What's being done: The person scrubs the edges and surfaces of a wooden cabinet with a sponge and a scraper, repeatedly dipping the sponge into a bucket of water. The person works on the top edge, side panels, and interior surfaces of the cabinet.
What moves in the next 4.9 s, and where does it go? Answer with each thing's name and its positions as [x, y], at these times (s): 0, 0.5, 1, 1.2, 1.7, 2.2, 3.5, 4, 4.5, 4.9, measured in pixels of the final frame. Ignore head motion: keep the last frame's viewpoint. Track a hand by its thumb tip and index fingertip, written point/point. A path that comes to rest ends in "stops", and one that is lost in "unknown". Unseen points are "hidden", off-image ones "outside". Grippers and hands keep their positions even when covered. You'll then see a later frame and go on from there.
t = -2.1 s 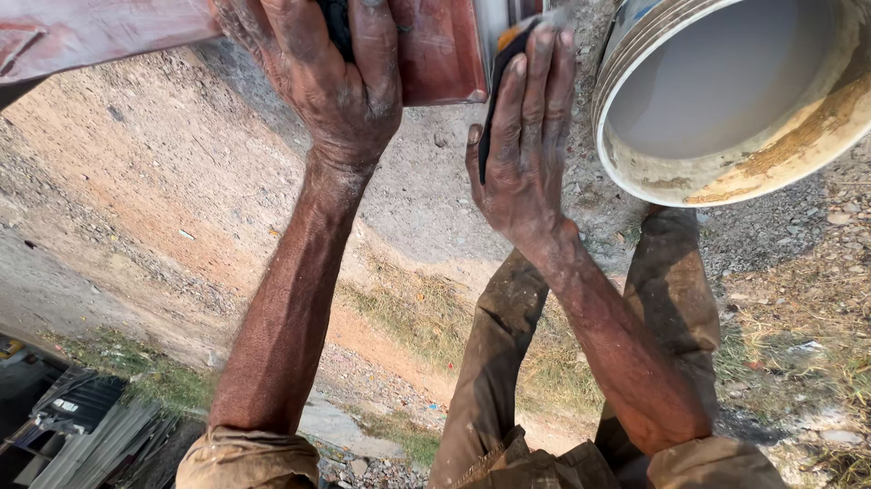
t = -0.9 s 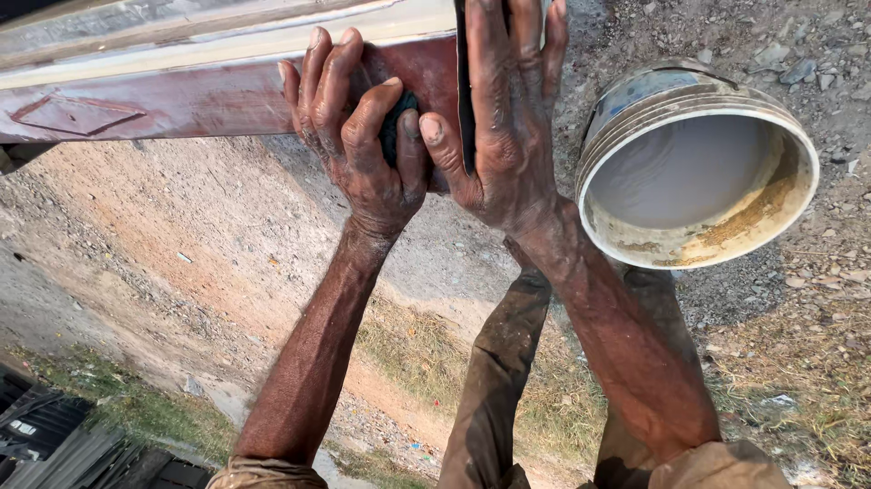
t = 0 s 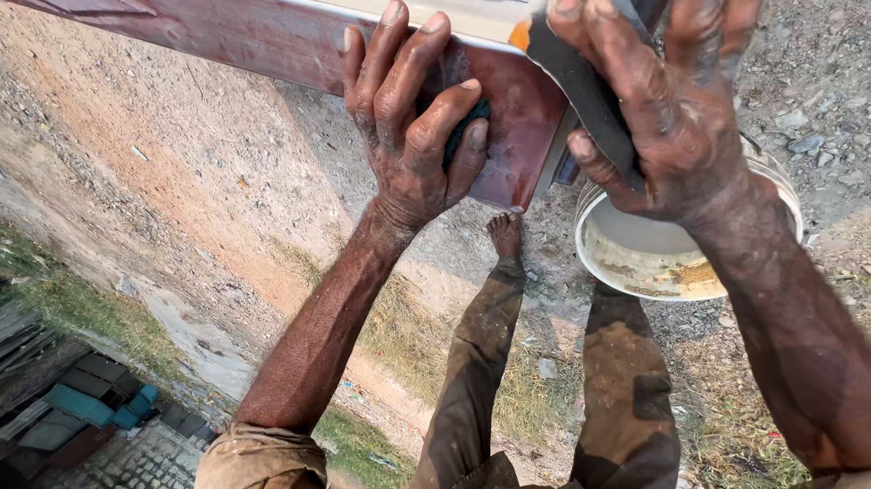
dark green sponge: [460, 125] [470, 138] [460, 132] [454, 132] [448, 152] [452, 142] [585, 118] [531, 179] [506, 207] [563, 313]
black sandpaper scraper: [582, 92] [574, 95] [564, 197] [693, 127] [583, 113] [576, 172] [582, 267] [644, 296] [657, 271] [692, 226]
left hand: [485, 126]/[472, 100] [488, 133]/[476, 107] [480, 135]/[469, 106] [472, 136]/[461, 109] [467, 125]/[445, 96] [469, 134]/[449, 107] [622, 168]/[661, 146] [639, 149]/[677, 134] [528, 271]/[550, 260] [584, 289]/[585, 282]
right hand: [575, 159]/[599, 52] [530, 170]/[602, 66] [567, 246]/[579, 181] [666, 204]/[701, 166] [590, 142]/[557, 81] [578, 200]/[576, 125] [570, 309]/[582, 271] [637, 322]/[650, 292] [661, 287]/[660, 267] [694, 219]/[702, 214]

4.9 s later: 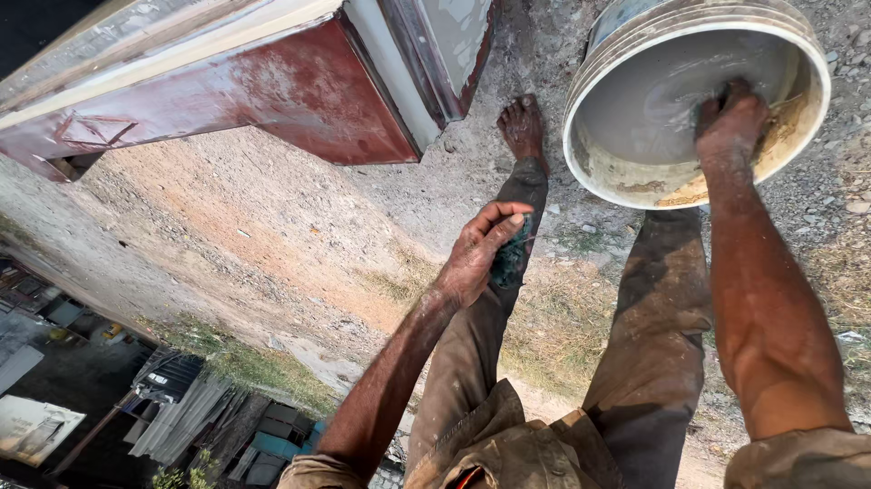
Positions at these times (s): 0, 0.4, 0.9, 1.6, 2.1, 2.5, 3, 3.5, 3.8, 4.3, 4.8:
dark green sponge: [510, 250] [432, 227] [293, 134] [306, 138] [353, 114] [530, 184] [509, 195] [482, 209] [503, 123] [479, 108] [449, 95]
black sandpaper scraper: [713, 103] [600, 155] [420, 130] [424, 136] [585, 170] [656, 129] [686, 111] [523, 110] outside [461, 37] [469, 69]
left hand: [519, 219]/[528, 212] [449, 218]/[445, 202] [325, 129]/[306, 116] [356, 133]/[312, 125] [433, 145]/[457, 125] [554, 188]/[557, 164] [643, 118]/[651, 107] [524, 203]/[509, 189] [488, 119]/[494, 90] [464, 94]/[489, 52] [448, 65]/[463, 48]
right hand: [710, 93]/[720, 84] [598, 175]/[611, 153] [440, 168]/[411, 126] [455, 180]/[409, 139] [578, 203]/[589, 163] [663, 138]/[672, 124] [676, 125]/[699, 112] [508, 159]/[527, 100] [442, 142]/[473, 60] [437, 94]/[490, 11] [450, 127]/[484, 49]

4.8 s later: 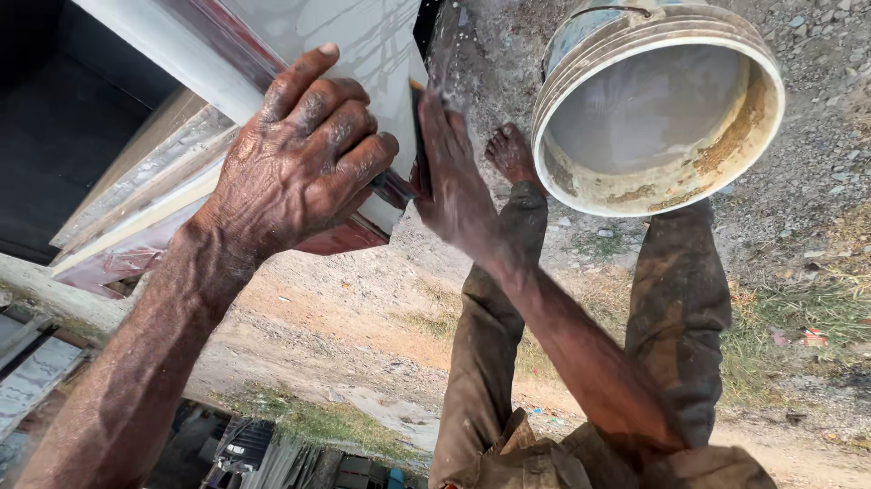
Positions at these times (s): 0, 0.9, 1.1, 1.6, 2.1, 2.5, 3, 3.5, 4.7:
black sandpaper scraper: [418, 136] [427, 100] [411, 211] [424, 105] [408, 212] [411, 143] [414, 128] [408, 206] [426, 106]
left hand: [378, 156]/[384, 142] [383, 187]/[399, 163] [380, 179]/[395, 146] [387, 191]/[404, 158] [380, 163]/[398, 135] [388, 165]/[403, 136] [387, 162]/[400, 137] [381, 158]/[398, 130] [388, 152]/[396, 135]
right hand: [416, 188]/[424, 119] [405, 168]/[428, 94] [409, 193]/[421, 131] [407, 162]/[426, 91] [412, 201]/[421, 133] [403, 184]/[423, 115] [406, 173]/[426, 88] [410, 202]/[419, 142] [408, 169]/[431, 90]

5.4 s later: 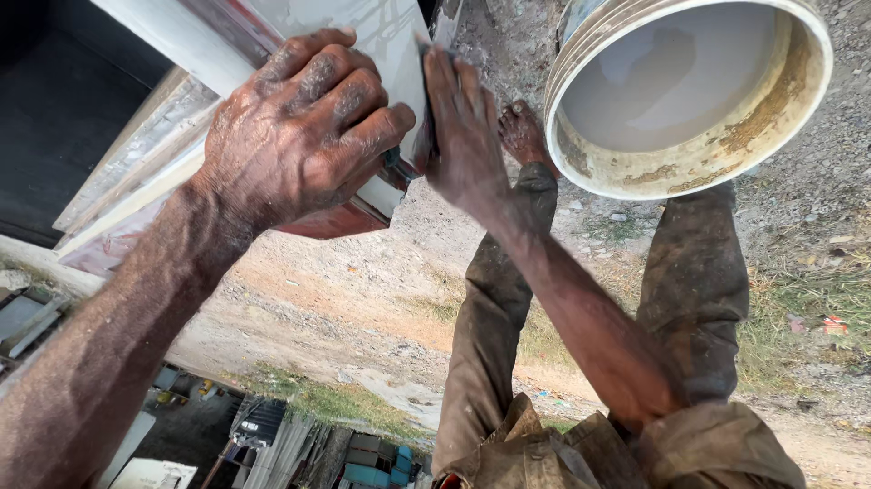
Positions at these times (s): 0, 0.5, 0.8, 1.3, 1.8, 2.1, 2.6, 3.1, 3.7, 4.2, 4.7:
dark green sponge: [389, 159] [385, 145] [380, 157] [391, 164] [378, 154] [380, 147] hidden hidden [513, 148] hidden hidden
black sandpaper scraper: [427, 98] [408, 191] [406, 188] [426, 105] [408, 197] [434, 106] [579, 185] [646, 177] [654, 85] [418, 107] [429, 113]
left hand: [386, 135]/[397, 109] [381, 123]/[391, 105] [378, 128]/[387, 104] [382, 133]/[392, 117] [371, 126]/[382, 103] [365, 129]/[375, 108] [475, 165]/[484, 144] [431, 96]/[424, 39] [530, 136]/[523, 142] [460, 183]/[449, 156] [382, 191]/[381, 168]
right hand: [414, 148]/[435, 60] [409, 192]/[423, 118] [408, 189]/[416, 116] [415, 153]/[433, 70] [405, 184]/[411, 118] [452, 159]/[445, 100] [572, 203]/[580, 160] [640, 196]/[654, 154] [644, 117]/[659, 76] [421, 181]/[440, 115] [418, 168]/[433, 94]

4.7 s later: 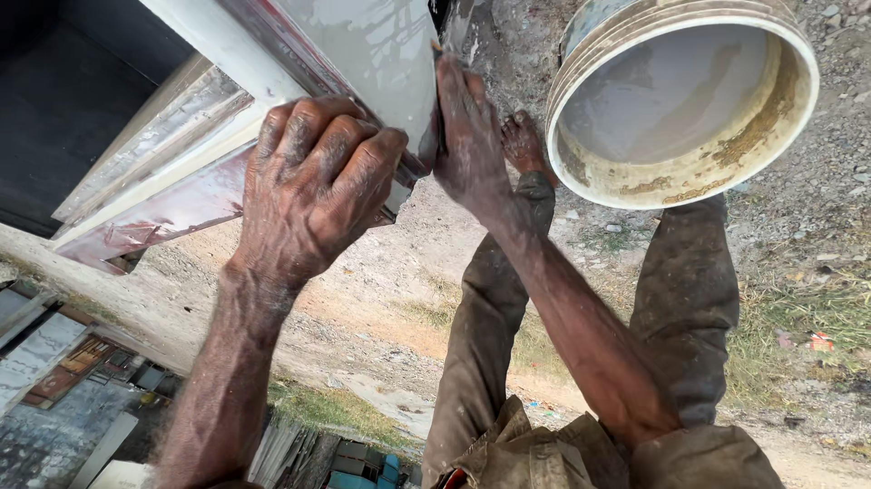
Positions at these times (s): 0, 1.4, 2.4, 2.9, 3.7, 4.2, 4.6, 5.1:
black sandpaper scraper: [438, 98] [417, 175] [423, 172] [435, 83] [426, 93] [423, 139] [540, 157] [677, 91]
left hand: [390, 168]/[391, 144] [395, 101]/[401, 79] [393, 103]/[409, 76] [393, 109]/[407, 86] [398, 106]/[405, 78] [398, 88]/[405, 71] [460, 100]/[422, 64] [476, 37]/outside
right hand: [424, 153]/[443, 78] [426, 153]/[434, 100] [414, 174]/[437, 105] [409, 126]/[443, 62] [417, 132]/[440, 62] [426, 144]/[435, 87] [540, 182]/[541, 143] [674, 115]/[681, 83]

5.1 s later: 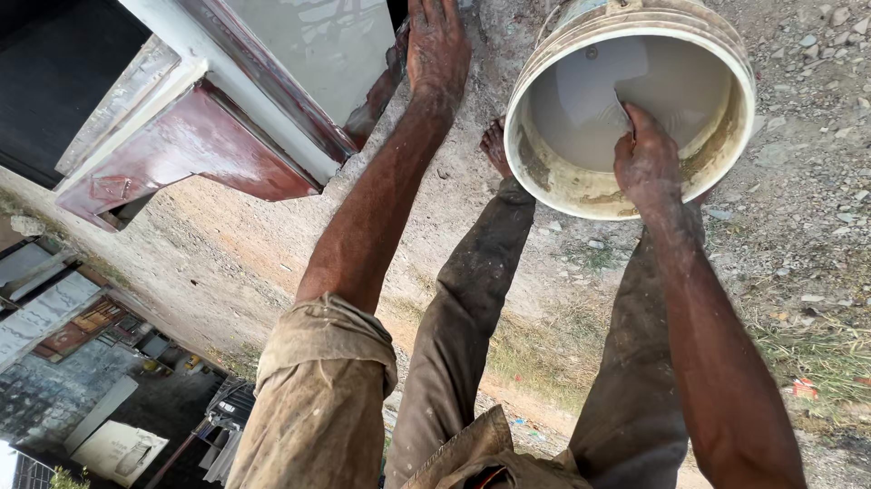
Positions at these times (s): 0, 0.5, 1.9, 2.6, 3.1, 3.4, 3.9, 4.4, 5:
black sandpaper scraper: [626, 115] [555, 154] [430, 44] [430, 27] [435, 35] [429, 32] [414, 37] [415, 77] [423, 42]
left hand: [444, 64]/[443, 22] [441, 170]/[427, 179] [295, 107]/[305, 83] [300, 100]/[310, 69] [304, 108]/[316, 80] [293, 101]/[310, 65] [304, 92]/[316, 66] [297, 105]/[313, 73] [302, 102]/[320, 75]
right hand: [625, 138]/[630, 109] [544, 167]/[560, 122] [436, 68]/[407, 34] [430, 61]/[402, 40] [436, 62]/[412, 46] [433, 60]/[407, 42] [429, 78]/[400, 24] [438, 96]/[423, 25] [439, 64]/[409, 23]

